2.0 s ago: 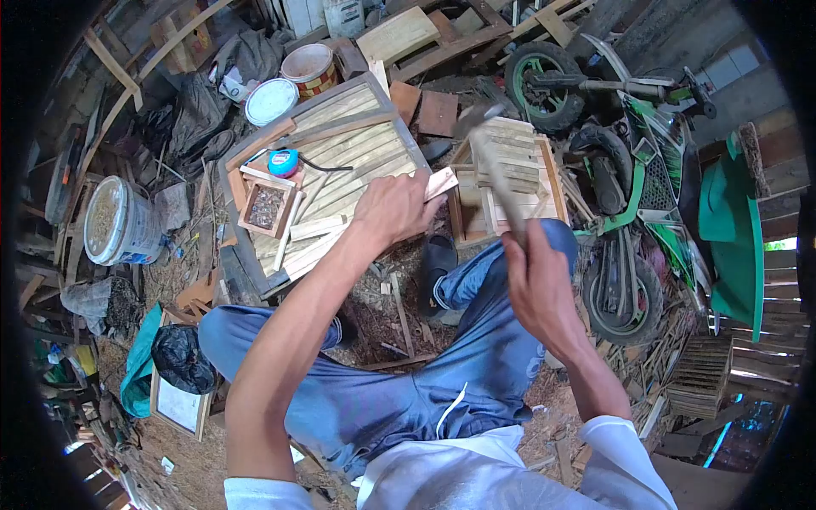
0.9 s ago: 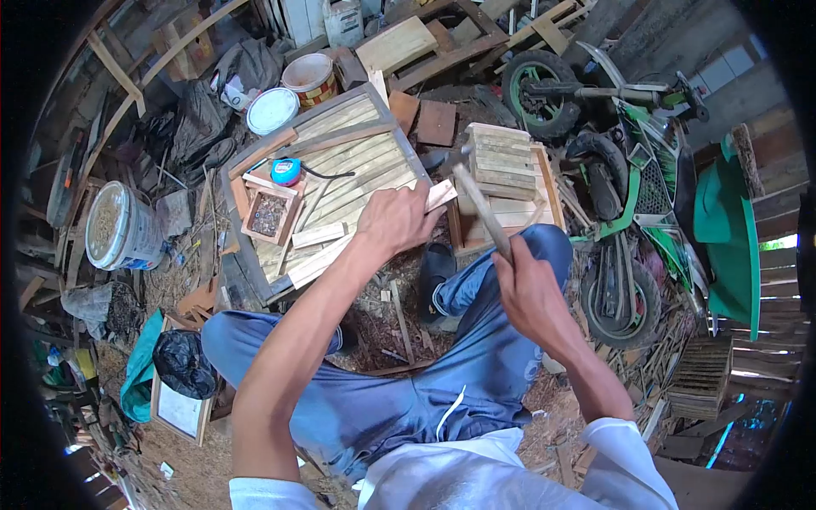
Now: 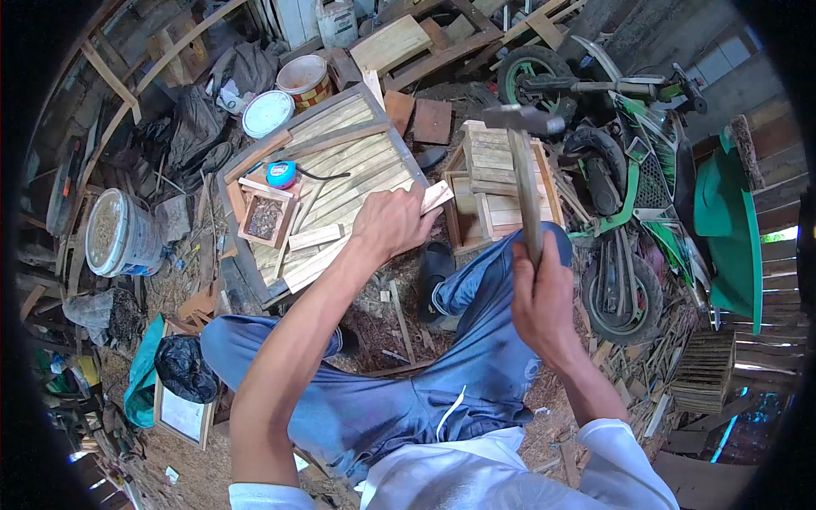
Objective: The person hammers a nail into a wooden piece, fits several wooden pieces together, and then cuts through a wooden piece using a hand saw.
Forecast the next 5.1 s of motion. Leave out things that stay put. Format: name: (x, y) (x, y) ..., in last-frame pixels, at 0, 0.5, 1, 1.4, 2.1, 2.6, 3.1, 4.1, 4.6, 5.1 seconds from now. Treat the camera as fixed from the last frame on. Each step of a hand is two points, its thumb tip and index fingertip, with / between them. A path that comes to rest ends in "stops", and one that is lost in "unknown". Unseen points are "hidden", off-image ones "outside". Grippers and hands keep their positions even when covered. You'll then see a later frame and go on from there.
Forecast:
wooden-handled hammer: (525, 185) (472, 220) (497, 210) (501, 193) (491, 163) (466, 209) (470, 196) (474, 213) (518, 177) (427, 170)
L-shaped wooden frame piece: (372, 235) (370, 241) (367, 239) (365, 224) (366, 228) (365, 232) (367, 228) (365, 230) (438, 198) (371, 262)
left hand: (435, 211)/(412, 201) (438, 215)/(413, 204) (432, 214)/(409, 199) (427, 199)/(402, 187) (431, 200)/(404, 192) (429, 201)/(404, 191) (428, 204)/(404, 194) (431, 203)/(406, 191) (399, 218)/(387, 178) (336, 290)/(332, 229)
right hand: (510, 254)/(519, 247) (493, 262)/(500, 254) (511, 254)/(524, 263) (519, 253)/(527, 256) (496, 231)/(508, 225) (482, 249)/(493, 242) (489, 242)/(501, 238) (487, 260)/(499, 249) (491, 247)/(514, 229) (400, 301)/(413, 232)

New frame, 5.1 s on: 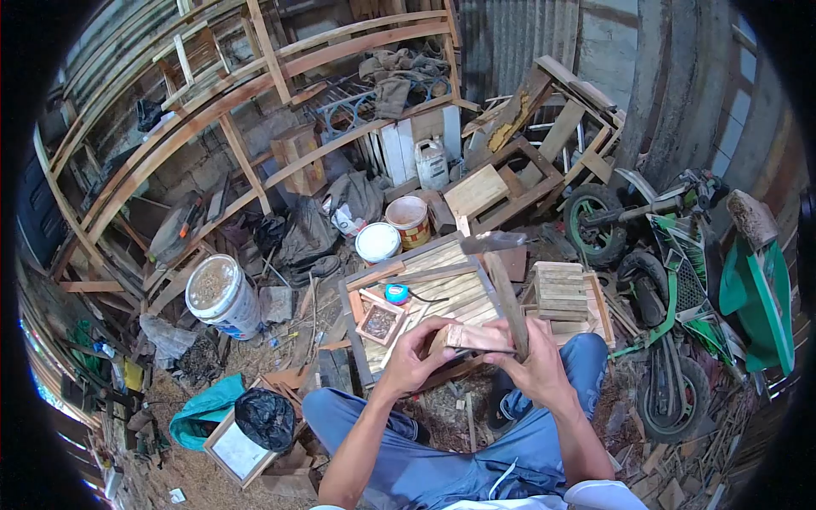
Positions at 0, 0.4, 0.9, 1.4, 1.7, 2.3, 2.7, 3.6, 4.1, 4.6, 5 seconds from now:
wooden-handled hammer: (505, 293) (491, 296) (457, 301) (447, 302) (453, 315) stops
L-shaped wooden frame piece: (474, 339) (445, 328) (375, 342) (371, 336) (381, 333) (411, 299) (414, 302) (428, 287) (438, 271) (431, 270) (416, 269)
short wooden block: (418, 342) (418, 342) (418, 342) (418, 342) (418, 342) (418, 342) (418, 342) (418, 342) (424, 341) (384, 313) (357, 315)
left hand: (454, 352)/(454, 322) (428, 333)/(425, 317) (341, 307)/(353, 303) (344, 298)/(356, 297) (378, 298)/(390, 298) (399, 323)/(401, 322) (399, 321)/(399, 316) (387, 297)/(383, 286) (427, 342)/(430, 330) (377, 301)/(384, 295) (337, 300)/(356, 294)
right hand: (487, 359)/(497, 324) (469, 342)/(476, 322) (462, 320)/(475, 310) (457, 311)/(461, 300) (409, 297)/(410, 281) (442, 295)/(449, 291) (434, 293)/(449, 304) (463, 280)/(465, 269) (482, 265)/(487, 266) (483, 263)/(483, 262) (471, 263)/(470, 262)

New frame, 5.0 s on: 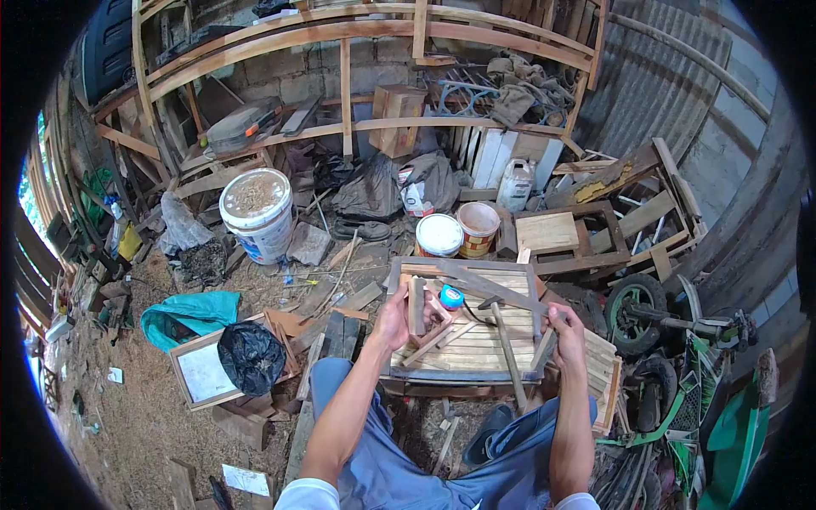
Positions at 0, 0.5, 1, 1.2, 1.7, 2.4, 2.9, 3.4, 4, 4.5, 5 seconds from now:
L-shaped wooden frame piece: (495, 288) (486, 293) (485, 296) (483, 296) (483, 296) (478, 300) (479, 300) (478, 301) (470, 304) (483, 311) (489, 304)
short wooden block: (416, 306) (412, 310) (414, 311) (414, 312) (414, 313) (412, 315) (412, 315) (411, 315) (418, 299) (446, 299) (441, 307)
left hand: (404, 283)/(425, 285) (415, 288)/(424, 288) (422, 293)/(426, 286) (423, 294)/(427, 287) (426, 298)/(428, 287) (423, 295)/(425, 287) (424, 295)/(426, 286) (422, 293)/(426, 289) (432, 289)/(426, 278) (451, 307)/(453, 274) (414, 281)/(434, 270)
right hand: (552, 308)/(548, 306) (542, 311)/(539, 307) (543, 311)/(539, 308) (542, 312)/(538, 308) (542, 314)/(541, 307) (537, 317)/(536, 309) (538, 319)/(537, 310) (536, 320)/(536, 311) (504, 334)/(502, 313) (501, 348)/(491, 339) (494, 350)/(488, 335)

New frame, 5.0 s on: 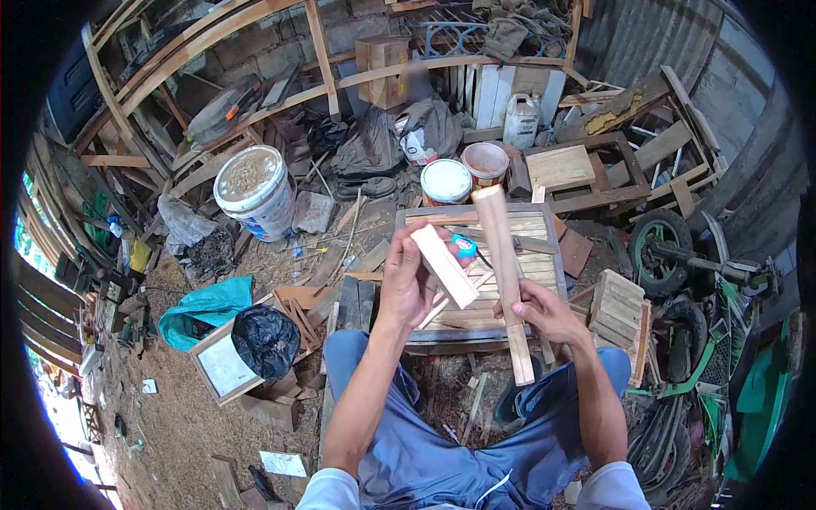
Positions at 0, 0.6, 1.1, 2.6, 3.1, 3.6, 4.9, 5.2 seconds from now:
L-shaped wooden frame piece: (501, 255) (517, 255) (514, 258) (499, 268) (504, 270) stops
short wooden block: (444, 265) (476, 268) (474, 279) (451, 271) (450, 285) stops
left hand: (404, 241)/(430, 224) (450, 260)/(455, 263) (487, 289)/(480, 259) (461, 266)/(459, 252) (464, 265)/(466, 257) (466, 264)/(468, 262) (467, 266)/(471, 264) (470, 269)/(471, 264)
right hand: (511, 308)/(503, 290) (509, 274)/(508, 260) (515, 278)/(515, 251) (516, 287)/(508, 257) (518, 290)/(510, 262) (515, 294)/(509, 267) stops

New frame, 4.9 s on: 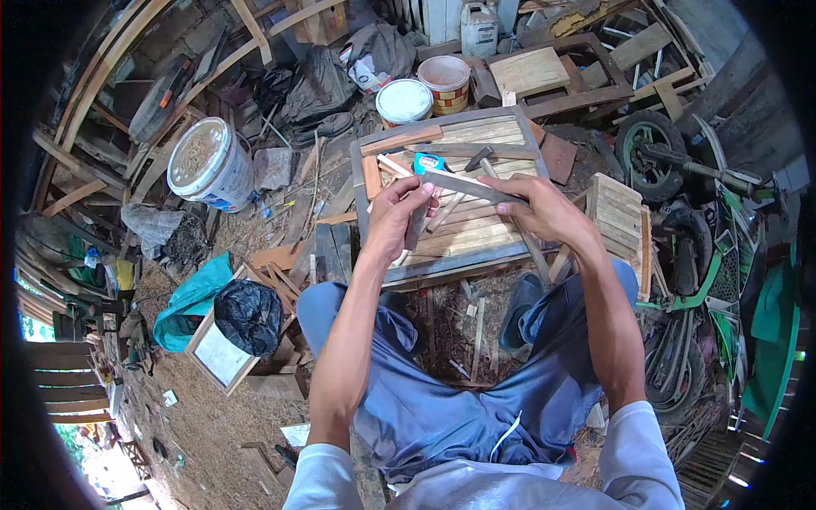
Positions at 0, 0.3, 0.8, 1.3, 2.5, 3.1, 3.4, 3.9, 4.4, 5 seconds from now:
wooden-handled hammer: (524, 231) (524, 231) (524, 231) (524, 231) (524, 231) (524, 231) (515, 211) (507, 195) (461, 177) (474, 188)
L-shaped wooden frame piece: (474, 189) (476, 189) (482, 189) (484, 190) (492, 187) (515, 201) (483, 216) (408, 216) (397, 225) (523, 254)
short wooden block: (417, 219) (417, 219) (425, 218) (430, 218) (440, 207) (445, 198) (461, 208) (446, 209) stops
left hand: (429, 185)/(435, 183) (433, 189)/(435, 183) (439, 191)/(435, 179) (441, 193)/(439, 183) (436, 184)/(434, 166) (429, 188)/(421, 186) (469, 192)/(461, 179) (418, 196)/(416, 182) (399, 211)/(398, 198) (560, 259)/(557, 242)
right hand: (499, 211)/(484, 180) (501, 212)/(485, 178) (505, 212)/(484, 176) (506, 216)/(485, 178) (512, 209)/(502, 182) (514, 187)/(524, 178) (483, 212)/(496, 197) (514, 227)/(519, 213) (477, 201)/(479, 183) (651, 263)/(646, 251)

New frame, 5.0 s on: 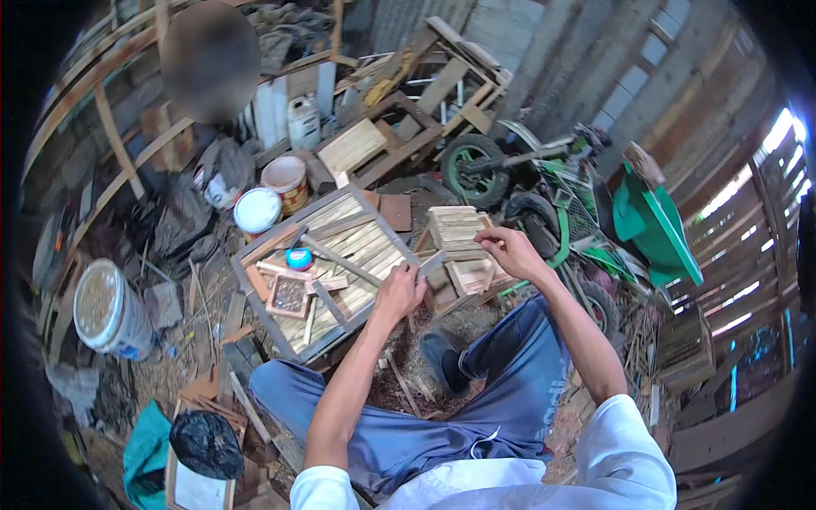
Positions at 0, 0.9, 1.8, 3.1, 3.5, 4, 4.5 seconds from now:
L-shaped wooden frame piece: (395, 291) (381, 283) (381, 283) (381, 283) (380, 285) (361, 278) (368, 303)
narrow hand saw with dark handle: hidden (484, 332) (469, 351) (461, 228) (475, 225) (461, 216) (476, 212)
left hand: (422, 278)/(415, 269) (460, 331)/(460, 329) (449, 344)/(447, 346) (446, 166)/(437, 177) (433, 257)/(419, 245) (413, 265)/(422, 251) (404, 298)/(401, 280)
right hand: (485, 244)/(478, 239) (471, 322)/(468, 323) (468, 353)/(467, 346) (460, 302)/(474, 280) (485, 255)/(485, 269) (473, 241)/(474, 248) (486, 237)/(487, 247)

